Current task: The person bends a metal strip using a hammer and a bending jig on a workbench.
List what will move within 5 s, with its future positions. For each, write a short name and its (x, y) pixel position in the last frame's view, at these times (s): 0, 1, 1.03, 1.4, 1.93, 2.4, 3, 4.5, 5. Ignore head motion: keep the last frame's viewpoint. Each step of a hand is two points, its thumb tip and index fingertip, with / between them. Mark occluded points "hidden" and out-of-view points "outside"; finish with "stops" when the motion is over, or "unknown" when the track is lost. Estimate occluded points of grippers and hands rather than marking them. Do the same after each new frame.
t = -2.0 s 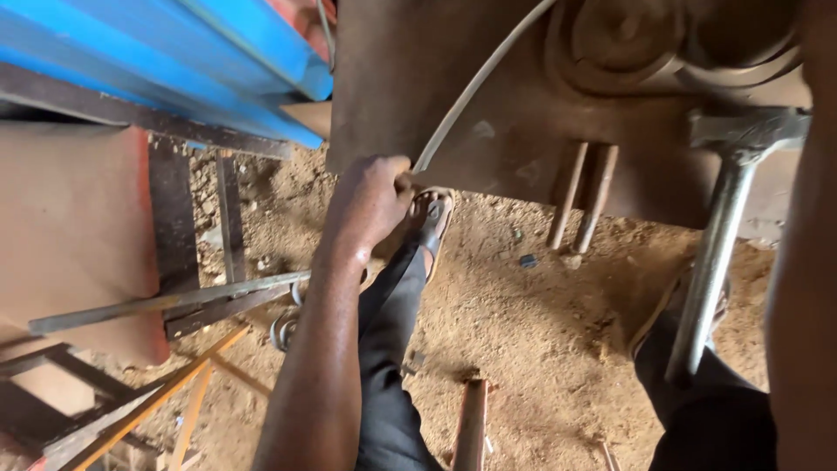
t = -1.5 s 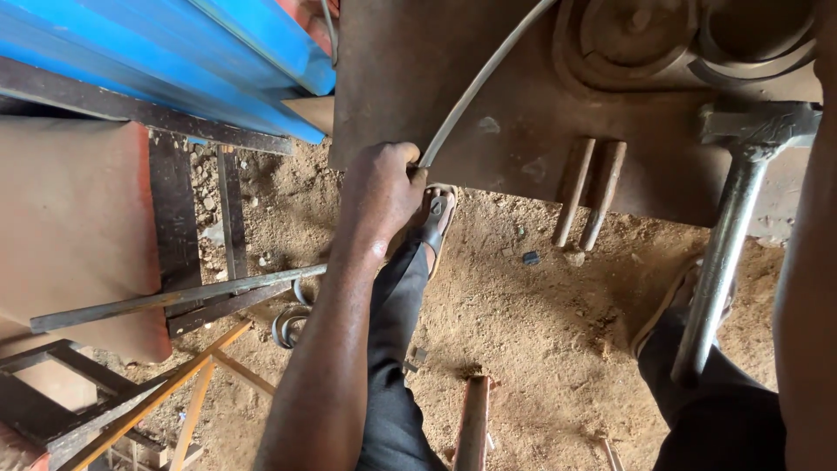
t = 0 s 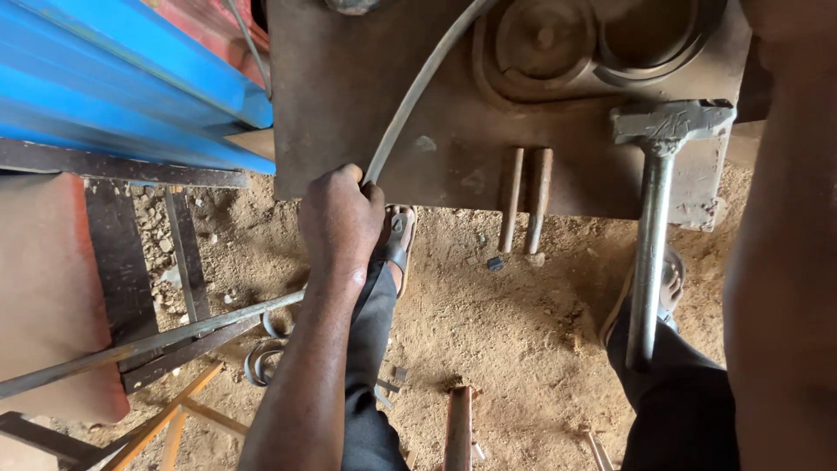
curved flat metal strip: (473, 10) (480, 6) (480, 6) (483, 9) (677, 115) (661, 191) (625, 204) (687, 14) outside
steel hammer with pipe handle: (654, 216) (654, 216) (654, 216) (654, 216) (654, 216) (669, 261) (646, 334) (601, 274) (616, 257)
left hand: (375, 184)/(367, 189) (374, 184)/(367, 186) (374, 184)/(367, 187) (378, 173)/(368, 183) (458, 178)/(415, 169) (460, 182)/(420, 183) (482, 169)/(444, 166) (429, 173)/(404, 169) (415, 150)/(396, 160)

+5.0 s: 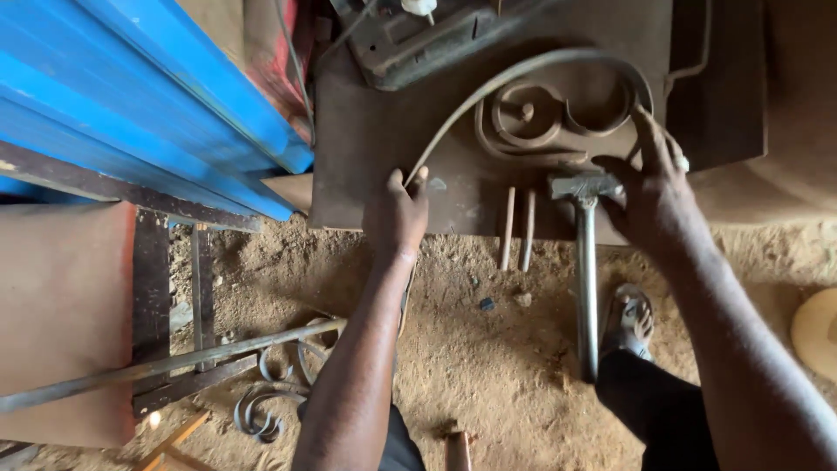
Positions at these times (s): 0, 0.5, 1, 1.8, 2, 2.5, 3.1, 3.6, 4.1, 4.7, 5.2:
curved flat metal strip: (539, 60) (539, 41) (531, 51) (501, 64) (471, 85) (452, 94) (498, 64) (511, 60) (503, 64) (494, 66) (496, 64)
left hand: (421, 167)/(406, 178) (410, 170)/(411, 174) (412, 175)/(409, 172) (395, 160)/(390, 164) (371, 202)/(372, 190) (388, 210)/(383, 207) (392, 206)/(384, 207) (391, 211)/(384, 211) (391, 211)/(384, 211) (390, 209)/(384, 211) (392, 203)/(386, 206)
right hand: (596, 191)/(597, 156) (587, 147)/(583, 130) (581, 148)/(583, 132) (599, 147)/(604, 134) (607, 140)/(611, 134) (608, 140)/(612, 130) (584, 149)/(596, 139) (584, 149)/(590, 138) stops

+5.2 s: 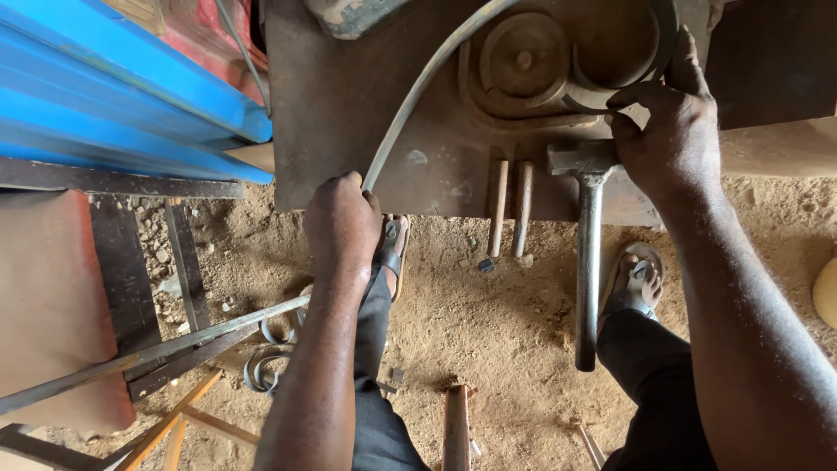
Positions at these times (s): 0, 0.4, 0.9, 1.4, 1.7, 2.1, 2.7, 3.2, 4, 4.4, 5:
curved flat metal strip: (500, 5) outside outside outside outside outside outside (648, 31) (497, 261) (493, 218) (489, 211)
steel hammer with pipe handle: (588, 239) (588, 239) (588, 239) (588, 239) (588, 239) (588, 239) (588, 239) (588, 239) (601, 241) (618, 263) (561, 304)
left hand: (369, 190)/(363, 193) (385, 169)/(372, 174) (398, 140)/(393, 143) (408, 119)/(395, 114) (404, 121)/(396, 118) (399, 121)/(396, 116) (422, 109)/(415, 96) (414, 149)/(407, 125) (422, 262)/(407, 269) (443, 229)/(422, 230) (450, 216)/(441, 206)
right hand: (608, 118)/(619, 104) (649, 115)/(668, 57) (661, 119)/(674, 87) (650, 116)/(664, 84) (645, 107)/(659, 75) (633, 95)/(657, 58) (663, 85)/(673, 52) (711, 157)/(763, 112) (592, 282)/(616, 256) (601, 310)/(608, 300) (578, 350)/(568, 331)

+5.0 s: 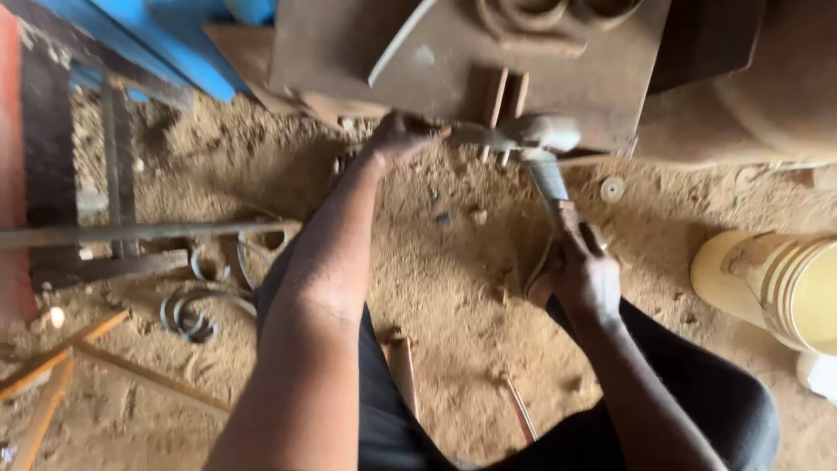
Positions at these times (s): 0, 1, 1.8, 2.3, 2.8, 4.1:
curved flat metal strip: (481, 135) (498, 146) (555, 55) outside outside outside
steel hammer with pipe handle: (556, 196) (593, 183) (586, 177) stops
left hand: (446, 134)/(434, 130) (460, 142)/(439, 144) (468, 86)/(437, 105) (423, 67)/(419, 65) (429, 44)/(425, 44) (427, 45)/(421, 46)
right hand: (570, 234)/(568, 209) (579, 216)/(607, 172) (607, 144)/(606, 121) (632, 54)/outside (604, 62)/outside (602, 56)/outside

